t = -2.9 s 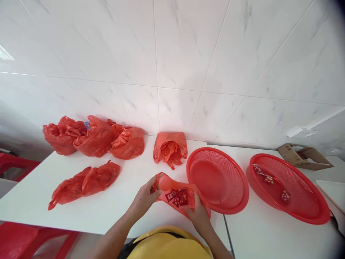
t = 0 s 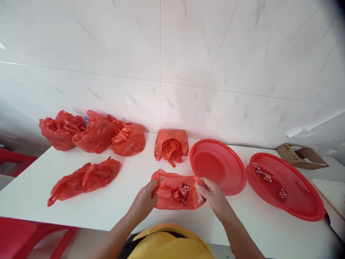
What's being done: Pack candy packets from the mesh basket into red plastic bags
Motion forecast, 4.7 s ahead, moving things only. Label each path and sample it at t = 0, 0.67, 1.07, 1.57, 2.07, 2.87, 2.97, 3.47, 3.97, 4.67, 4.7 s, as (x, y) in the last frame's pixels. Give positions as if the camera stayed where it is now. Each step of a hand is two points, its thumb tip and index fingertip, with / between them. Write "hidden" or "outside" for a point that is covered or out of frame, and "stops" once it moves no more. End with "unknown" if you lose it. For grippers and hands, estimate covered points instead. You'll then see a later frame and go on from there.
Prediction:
red plastic bag: (177, 192) (183, 194) (181, 193) (181, 200) (187, 197) (179, 204) (178, 206) (179, 203) (178, 199) (182, 205) (182, 206)
left hand: (152, 196)/(156, 194) (157, 196)/(156, 200) (153, 198)/(161, 185) (145, 220)/(156, 186) (168, 182)/(170, 189) (180, 189)/(181, 193) (180, 194)/(182, 192) (174, 184)/(181, 182) (177, 184)/(180, 186) (177, 203)/(184, 204) (177, 203)/(184, 204)
right hand: (199, 186)/(199, 192) (209, 196)/(207, 184) (208, 199)/(207, 185) (211, 217)/(213, 202) (202, 188)/(199, 188) (175, 193)/(175, 183) (178, 189)/(176, 186) (183, 187)/(178, 188) (181, 195)/(182, 190) (188, 190)/(185, 186) (189, 190)/(186, 186)

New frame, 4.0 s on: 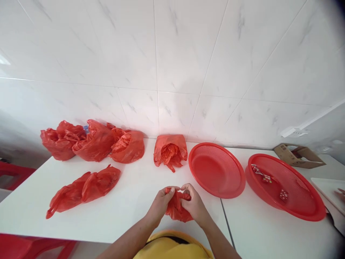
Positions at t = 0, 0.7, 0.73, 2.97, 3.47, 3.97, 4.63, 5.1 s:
red plastic bag: (178, 206) (182, 212) (182, 213) (109, 197) stops
red bag stuffed with spare bags: (170, 150) (170, 150) (170, 150) (169, 148) (174, 157) (171, 156) (165, 153) (165, 153)
red plastic bag: hidden hidden hidden hidden hidden (172, 192) (184, 194) (177, 193)
left hand: (176, 189)/(180, 191) (177, 209)/(184, 210) (177, 209)/(184, 210) (172, 178)/(174, 166) (174, 187)/(180, 184) unknown
right hand: (181, 200)/(182, 195) (187, 195)/(184, 191) (188, 195)/(186, 191) unknown

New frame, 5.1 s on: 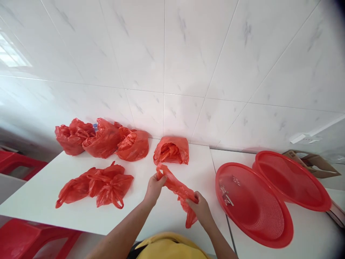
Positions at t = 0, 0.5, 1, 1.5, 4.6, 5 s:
red plastic bag: (180, 191) (179, 192) (185, 199) (186, 175) hidden (179, 200)
left hand: (167, 176)/(167, 178) (156, 181)/(156, 182) (166, 196)/(166, 199) (165, 188)/(164, 188) unknown
right hand: (188, 199)/(191, 201) (204, 195)/(203, 201) (203, 186)/(198, 188) unknown

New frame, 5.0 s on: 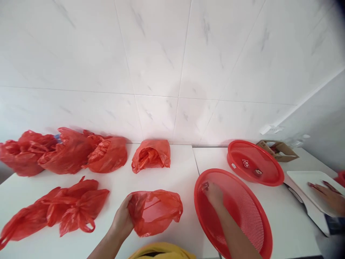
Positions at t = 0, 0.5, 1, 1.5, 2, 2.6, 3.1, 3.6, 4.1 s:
red plastic bag: (155, 212) (154, 212) (152, 211) (148, 209) (148, 200) (152, 203) (150, 231) (154, 226) (154, 223)
bunch of red candy packets: hidden hidden (177, 206) (135, 212) (132, 210) hidden hidden hidden hidden
left hand: (136, 196)/(137, 197) (134, 196)/(135, 198) (134, 196)/(135, 197) (129, 197)/(135, 194) (122, 190)/(125, 192) (122, 200)/(125, 198) (147, 213)/(152, 202) (150, 210)/(152, 212) (152, 209)/(151, 211)

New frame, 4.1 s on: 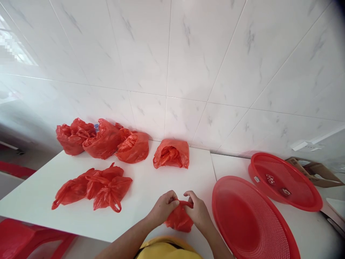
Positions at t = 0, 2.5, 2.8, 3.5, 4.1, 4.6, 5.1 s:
red mesh basket: (255, 222) (255, 222) (255, 222) (255, 222) (271, 222) (250, 190) (250, 190)
red plastic bag: (180, 217) (101, 176) (101, 181) (99, 177) stops
left hand: (177, 203)/(176, 204) (115, 188)/(110, 175) (115, 193)/(110, 182) (150, 208)/(154, 189) (147, 211)/(155, 190) (162, 175)/(166, 168) (170, 169)/(172, 166)

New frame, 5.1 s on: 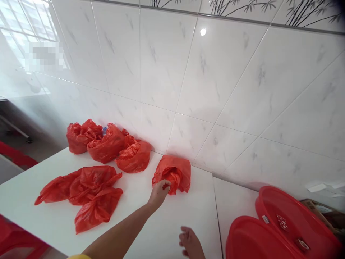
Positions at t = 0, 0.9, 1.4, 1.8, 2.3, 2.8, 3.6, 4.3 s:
red plastic bag: hidden hidden hidden hidden (165, 237) (183, 239) (174, 228) (178, 220)
red plastic bag: hidden (161, 189) (163, 158) (178, 156) (162, 167) stops
left hand: (168, 187)/(171, 185) (161, 177)/(159, 180) (154, 154)/(153, 156) (174, 155)/(174, 152) (165, 237)/(169, 225) (152, 210)/(153, 211) (173, 211)/(168, 215) (152, 211)/(156, 196)

